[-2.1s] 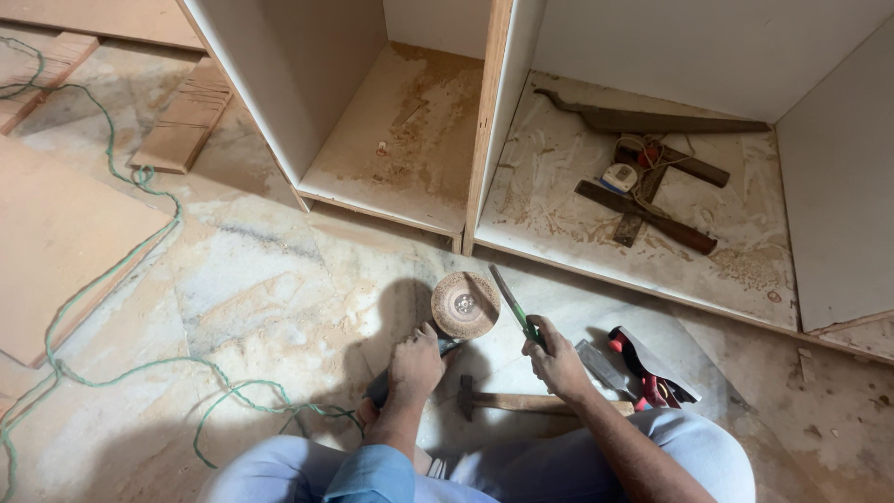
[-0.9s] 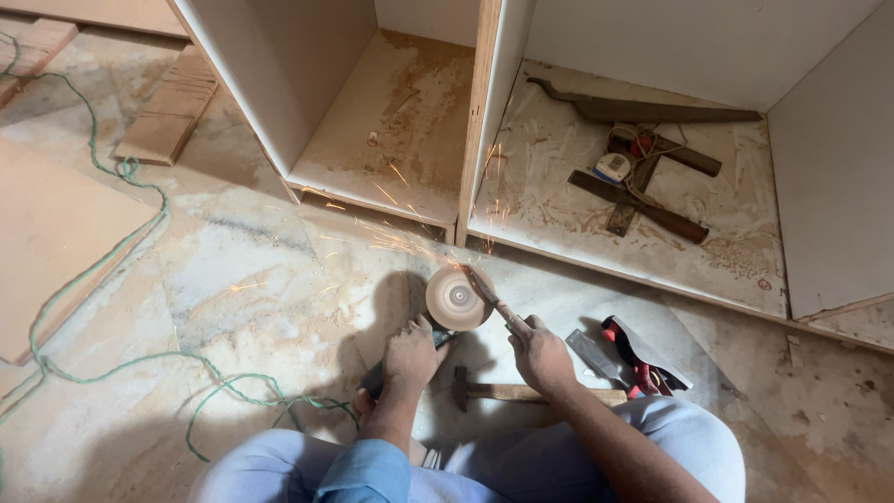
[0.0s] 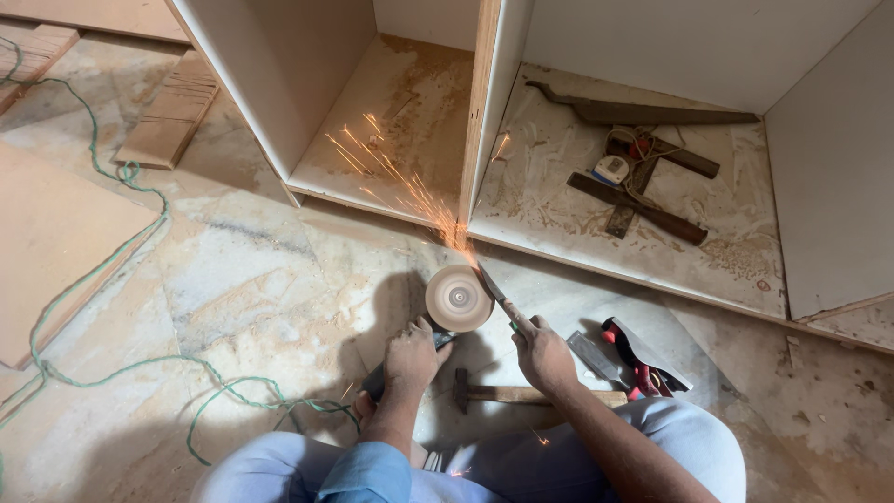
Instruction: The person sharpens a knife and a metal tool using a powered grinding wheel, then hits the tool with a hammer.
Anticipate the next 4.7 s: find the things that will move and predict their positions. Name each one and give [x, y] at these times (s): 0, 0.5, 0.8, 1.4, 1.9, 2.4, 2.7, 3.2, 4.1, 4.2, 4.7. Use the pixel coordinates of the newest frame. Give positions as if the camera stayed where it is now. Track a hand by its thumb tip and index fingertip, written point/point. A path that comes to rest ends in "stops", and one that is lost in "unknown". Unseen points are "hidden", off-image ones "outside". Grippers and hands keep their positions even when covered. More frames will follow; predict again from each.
green-necked chisel with wooden handle: [510, 310] [511, 308] [508, 308] [510, 317] [507, 308] [507, 304] [505, 303] [505, 311] [521, 314] [524, 310] [537, 309]
left hand: [451, 344]/[417, 328] [449, 344]/[416, 331] [449, 343]/[416, 330] [451, 341]/[415, 328] [450, 341]/[416, 328] [449, 342]/[416, 328] [449, 343]/[416, 327] [449, 340]/[417, 326] [452, 339]/[416, 328] [450, 339]/[416, 327] [418, 340]/[414, 322]
right hand: [515, 335]/[511, 300] [512, 331]/[508, 296] [512, 335]/[508, 299] [517, 347]/[511, 308] [513, 334]/[506, 298] [510, 329]/[502, 291] [507, 328]/[499, 290] [510, 338]/[503, 300] [523, 336]/[523, 300] [525, 328]/[522, 302] [554, 312]/[522, 302]

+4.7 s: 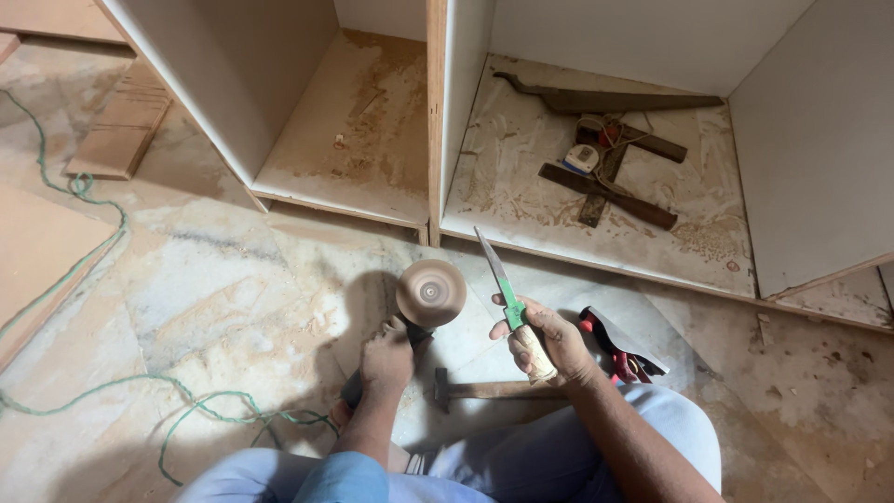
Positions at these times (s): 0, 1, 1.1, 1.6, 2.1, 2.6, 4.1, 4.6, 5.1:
green-necked chisel with wooden handle: [513, 306] [498, 313] [499, 312] [485, 310] [483, 303] [486, 306] [523, 329] [513, 341] [498, 340]
left hand: [398, 343]/[393, 325] [423, 338]/[392, 325] [429, 338]/[392, 327] [429, 341]/[395, 329] [431, 340]/[394, 329] [428, 340]/[394, 328] [428, 339]/[390, 325] [427, 336]/[388, 326] [408, 335]/[391, 324]
right hand: [530, 307]/[497, 299] [505, 327]/[492, 306] [504, 326]/[492, 304] [493, 326]/[484, 294] [491, 323]/[480, 293] [501, 329]/[488, 298] [532, 343]/[519, 319] [526, 349]/[494, 335] [512, 345]/[497, 337]

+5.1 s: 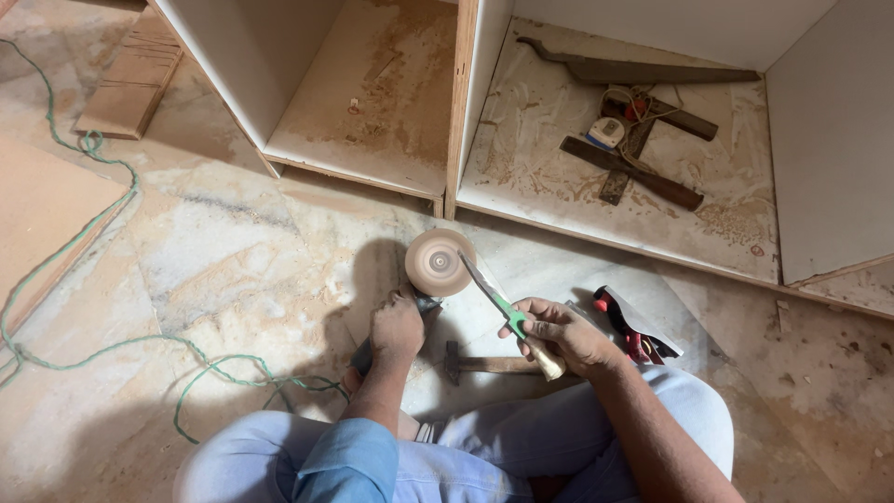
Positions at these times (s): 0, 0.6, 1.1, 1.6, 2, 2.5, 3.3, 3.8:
green-necked chisel with wooden handle: [511, 316] [505, 305] [491, 280] [492, 283] [502, 290] [514, 296] [508, 305] [505, 304]
left hand: [419, 307]/[401, 295] [436, 310]/[400, 298] stops
right hand: [526, 322]/[510, 313] [521, 312]/[501, 290] [512, 312]/[490, 272] [514, 313]/[492, 277] [521, 320]/[500, 284] [535, 323]/[516, 288] [527, 319]/[502, 297] [512, 322]/[498, 291]

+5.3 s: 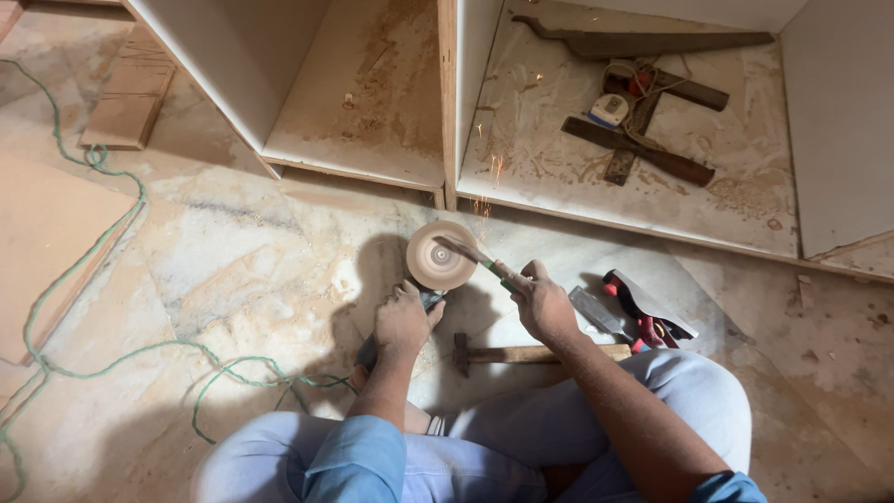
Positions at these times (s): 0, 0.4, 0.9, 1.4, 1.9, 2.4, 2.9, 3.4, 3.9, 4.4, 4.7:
blue angle grinder with round disc: [415, 296] [416, 296] [415, 294] [416, 295] [414, 298] [415, 297] [414, 295] [415, 295] [397, 294] [344, 313] [315, 324]
green-necked chisel with wooden handle: [499, 270] [520, 284] [515, 288] [510, 288] [487, 264] [506, 283] [511, 297] [514, 297] [527, 294] [523, 296] [521, 290]
left hand: [442, 302]/[405, 290] [443, 301]/[405, 289] [441, 303]/[405, 288] [441, 301]/[404, 289] [439, 302]/[405, 290] [441, 301]/[404, 289] [439, 302]/[401, 281] [437, 299]/[402, 290] [394, 302]/[386, 289] [352, 340]/[322, 290] [300, 324]/[273, 305]
right hand: [513, 293]/[497, 264] [534, 308]/[518, 277] [530, 302]/[509, 276] [509, 304]/[511, 281] [499, 286]/[482, 257] [520, 312]/[504, 278] [517, 314]/[507, 284] [521, 306]/[499, 279] [533, 303]/[512, 281] [534, 307]/[510, 278] [529, 311]/[508, 277]

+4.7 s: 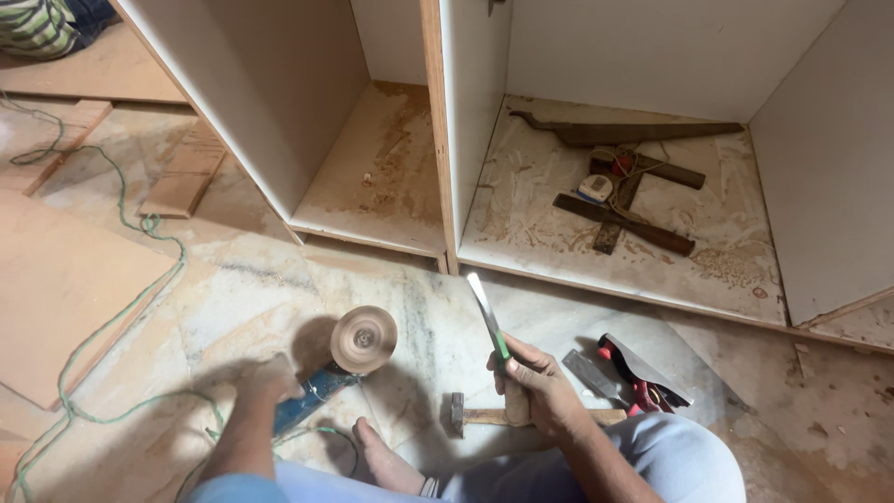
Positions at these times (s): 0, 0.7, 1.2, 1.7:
green-necked chisel with wooden handle: [501, 348] [456, 344] stops
left hand: [306, 375]/[285, 356] [411, 278]/[418, 285] [407, 287]/[408, 291] [403, 282]/[412, 283]
right hand: [507, 367]/[491, 336] [459, 366]/[449, 335] [452, 366]/[440, 338] [459, 362]/[438, 346]

